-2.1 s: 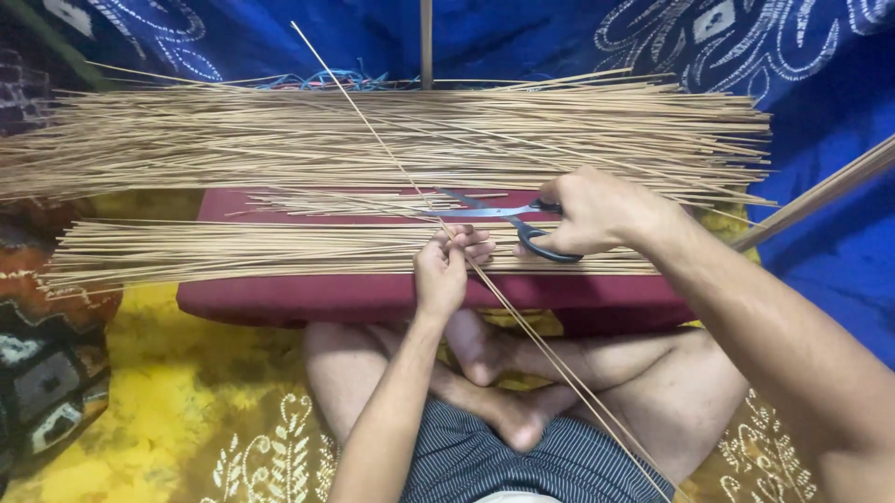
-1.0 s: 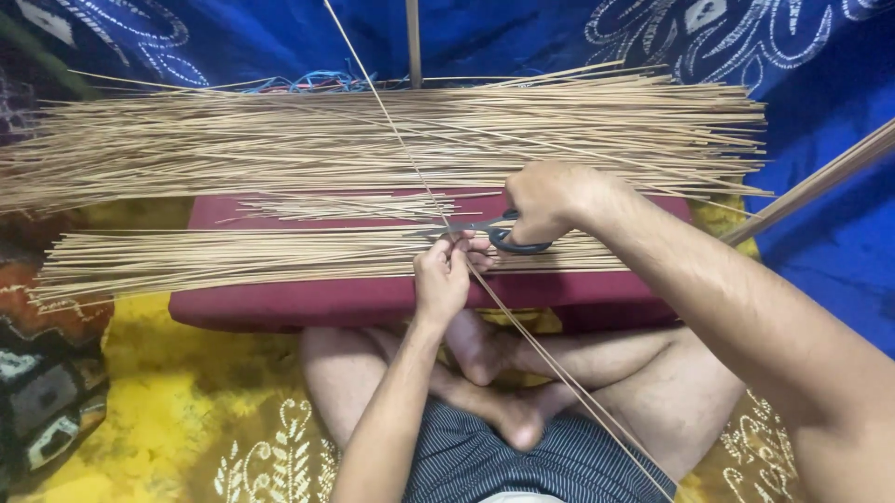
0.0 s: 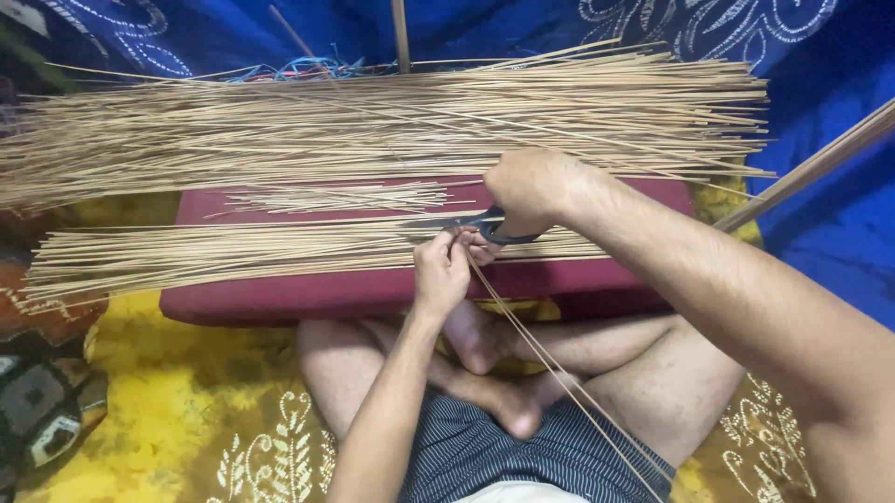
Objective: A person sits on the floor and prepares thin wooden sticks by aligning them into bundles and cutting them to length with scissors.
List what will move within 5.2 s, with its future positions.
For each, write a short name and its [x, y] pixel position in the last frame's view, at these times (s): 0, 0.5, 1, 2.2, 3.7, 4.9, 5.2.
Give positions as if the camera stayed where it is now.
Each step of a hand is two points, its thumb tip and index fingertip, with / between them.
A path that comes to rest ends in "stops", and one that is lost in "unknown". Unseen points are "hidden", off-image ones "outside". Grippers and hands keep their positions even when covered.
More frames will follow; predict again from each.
black-handled scissors: [475, 224] [527, 166] [534, 172] [526, 175] stops
pair of long thin wooden sticks: [545, 358] [550, 367] [557, 371] [671, 317] [455, 265] [384, 263] [388, 262]
left hand: [468, 234]/[483, 230] [456, 234]/[469, 224] [456, 236]/[469, 226] [403, 268]/[414, 234] [423, 260]/[421, 242] [538, 286]/[531, 273] [517, 263]/[533, 257]
right hand: [491, 247]/[507, 212] [550, 194]/[560, 166] [579, 184]/[577, 184] [543, 280]/[529, 267] [623, 260]/[614, 252] [637, 248]/[633, 243] [631, 246]/[628, 238]

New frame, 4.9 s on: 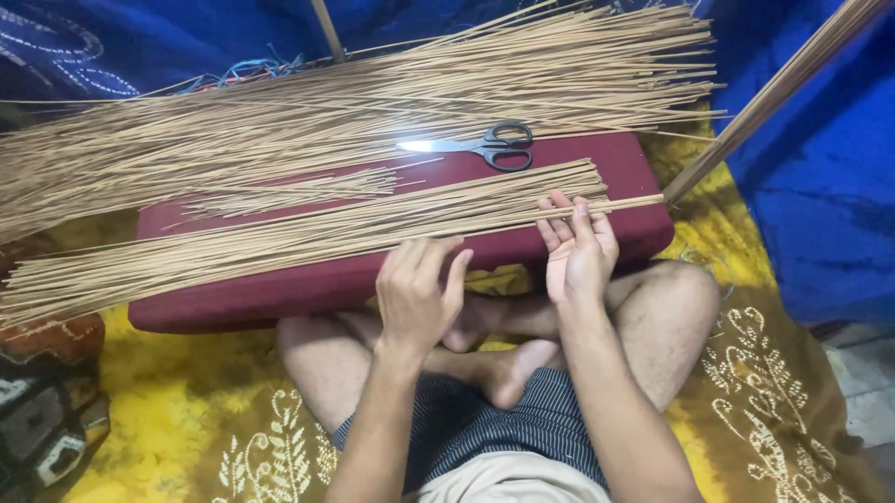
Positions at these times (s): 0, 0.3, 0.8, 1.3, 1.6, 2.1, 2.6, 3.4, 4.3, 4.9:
pair of long thin wooden sticks: [336, 251] [331, 248] [331, 234] [334, 232] [342, 231] hidden hidden hidden hidden hidden
pair of long thin wooden sticks: hidden hidden hidden hidden hidden hidden hidden hidden [319, 138] [308, 222]
left hand: [474, 252]/[466, 240] [455, 233]/[471, 225] [456, 210]/[470, 204] [442, 213]/[446, 206] [437, 220]/[436, 216] [441, 218]/[440, 192] [452, 228]/[448, 198] [354, 135]/[352, 121] [381, 139]/[386, 126] [418, 209]/[428, 206]
right hand: [581, 206]/[578, 200] [575, 204]/[572, 196] [642, 172]/[647, 154] [604, 180]/[606, 168] [612, 179]/[601, 173] [627, 196]/[606, 180] [618, 200]/[599, 178] [448, 124]/[449, 116] [446, 131]/[440, 125] [483, 203]/[483, 198]

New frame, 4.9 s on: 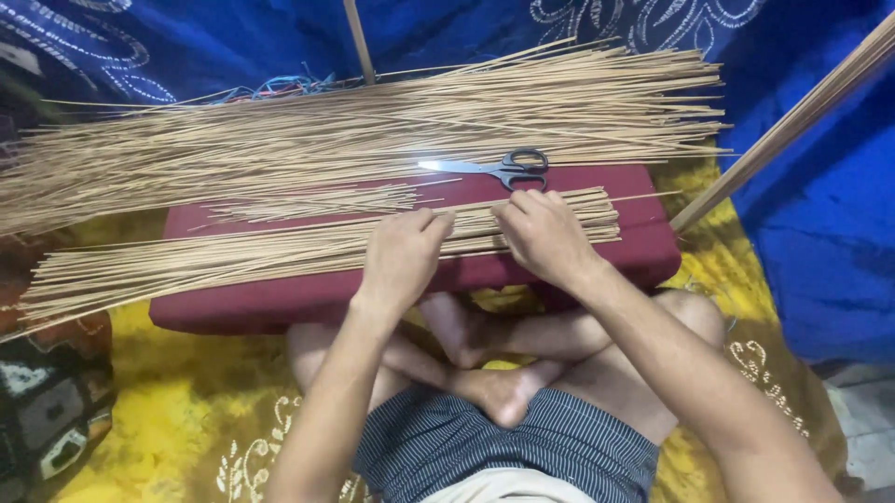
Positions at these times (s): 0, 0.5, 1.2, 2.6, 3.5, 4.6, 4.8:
pair of long thin wooden sticks: [336, 233] [327, 241] [342, 235] [343, 235] [359, 256] [420, 250] [470, 253]
left hand: [441, 226]/[450, 224] [415, 233]/[420, 226] [458, 226]/[461, 222] [445, 227]/[456, 222] [475, 259]/[481, 255] [439, 255]/[439, 250] [466, 255]/[469, 256]
right hand: [502, 225]/[502, 220] [560, 220]/[558, 213] [609, 209]/[605, 204] [618, 187]/[629, 166] [546, 239]/[543, 216] [567, 257]/[559, 257] [517, 266]/[511, 260]

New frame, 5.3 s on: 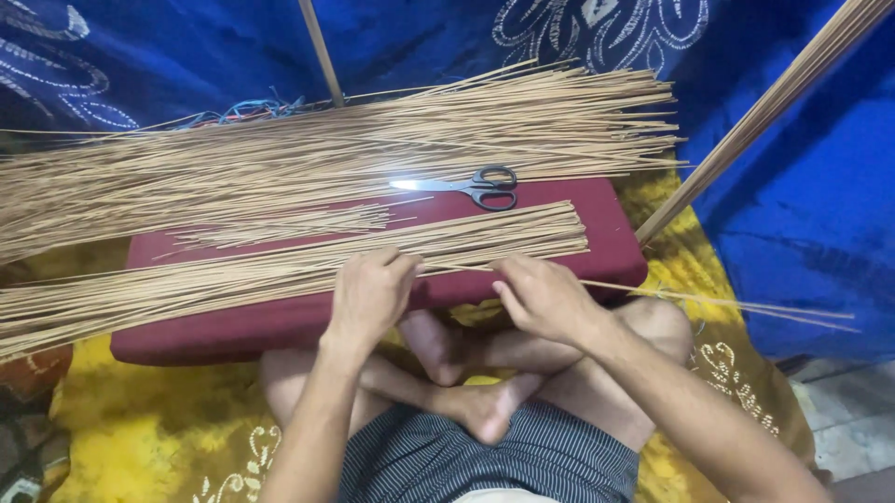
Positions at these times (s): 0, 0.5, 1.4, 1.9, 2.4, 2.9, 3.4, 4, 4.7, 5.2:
black-handled scissors: [466, 186] [466, 186] [466, 186] [465, 191] [477, 189] [425, 209] [404, 226] [411, 228] [459, 178] [457, 185]
pair of long thin wooden sticks: [468, 268] [508, 282] [476, 294] [458, 302] [451, 302] [456, 306] [452, 305] [480, 331] [498, 338] [518, 334]
left hand: [413, 270]/[416, 269] [382, 269]/[386, 270] [400, 245]/[402, 218] [378, 243]/[388, 227] [386, 246]/[398, 230] [388, 243]/[399, 229] [396, 243]/[409, 232] [400, 246]/[416, 231] [388, 246]/[401, 229] [355, 242]/[364, 226]
right hand: [502, 286]/[495, 273] [504, 288]/[499, 286] [463, 287]/[450, 293] [501, 200]/[505, 184] [510, 208]/[512, 190] [439, 235]/[465, 216] [431, 234]/[452, 215] [442, 231]/[449, 209] [487, 193]/[493, 174] [434, 274]/[425, 259]

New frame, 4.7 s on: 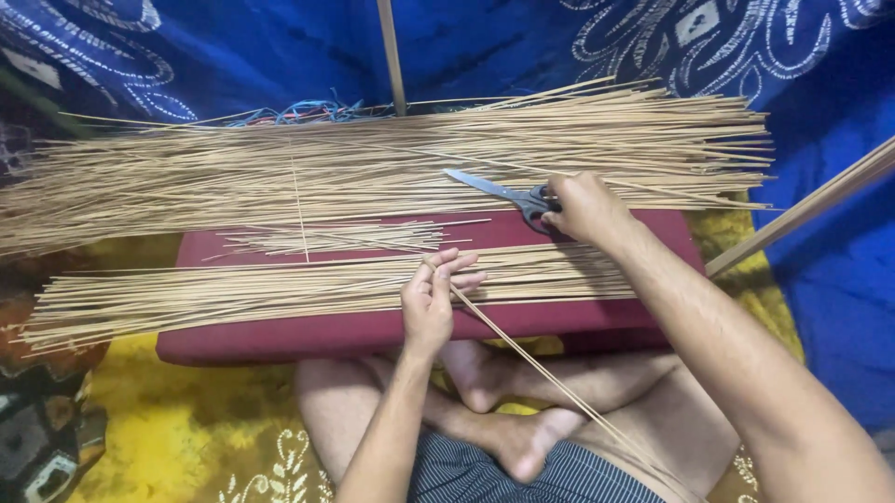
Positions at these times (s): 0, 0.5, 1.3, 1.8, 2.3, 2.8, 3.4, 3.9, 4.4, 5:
pair of long thin wooden sticks: [552, 380] [579, 383] [647, 298] [516, 281] [425, 286] [381, 286] [375, 280] [375, 277] hidden hidden
short thin wooden stick offcut: [299, 207] [299, 207] [299, 207] [299, 207] [299, 207] [299, 207] [299, 207] [299, 207] [299, 207] [261, 214]
left hand: [442, 268]/[456, 251] [410, 263]/[420, 245] [411, 275]/[372, 241] [441, 289]/[445, 286] [476, 290]/[478, 287] [478, 292]/[480, 290] [467, 280]/[465, 283] [459, 277]/[462, 277] [450, 281]/[451, 265] [310, 224]/[293, 219]
right hand: [548, 216]/[555, 196] [495, 311]/[485, 291] [548, 291]/[530, 281] [580, 284]/[573, 279] [548, 292]/[550, 291] [569, 288]/[575, 286] [665, 258]/[653, 248] [655, 260]/[652, 247] [652, 242]/[651, 233] [433, 239]/[431, 231]

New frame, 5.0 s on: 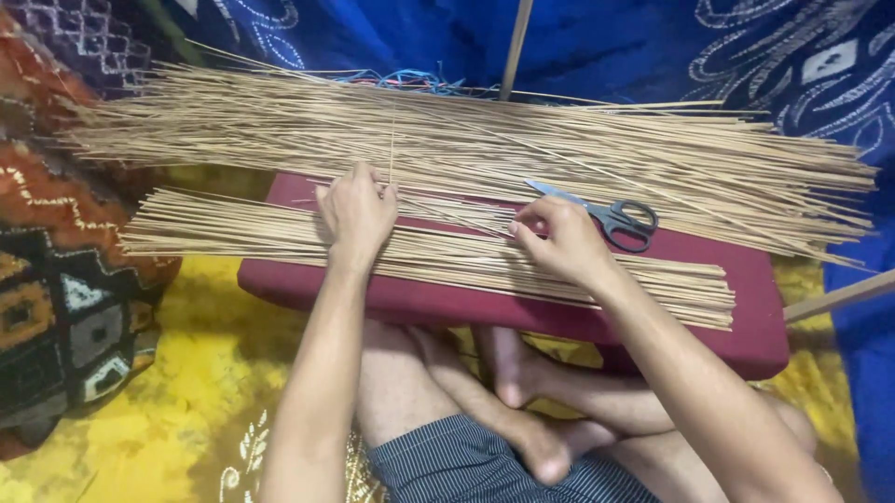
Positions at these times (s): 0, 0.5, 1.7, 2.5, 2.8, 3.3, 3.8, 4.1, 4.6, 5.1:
short thin wooden stick offcut: [392, 168] [426, 139] [443, 218] hidden hidden hidden hidden hidden hidden hidden
long thin wooden stick: hidden hidden hidden hidden hidden [568, 161] [568, 161] [551, 158] [562, 161] [538, 164]
left hand: [393, 191]/[378, 183] [396, 181]/[396, 175] [425, 233]/[421, 234] [422, 220]/[417, 222] [414, 209]/[414, 208] [423, 199]/[426, 194] [428, 201]/[423, 204] [435, 200]/[431, 198] [482, 171]/[478, 164] [477, 184]/[476, 183]
right hand: [516, 229]/[514, 220] [525, 212]/[525, 203] [472, 214]/[471, 207] [473, 211]/[469, 202] [479, 198]/[481, 192] [471, 190]/[474, 187] [478, 196]/[480, 191] [556, 194]/[559, 185] [599, 179]/[603, 170] [603, 173]/[605, 175]

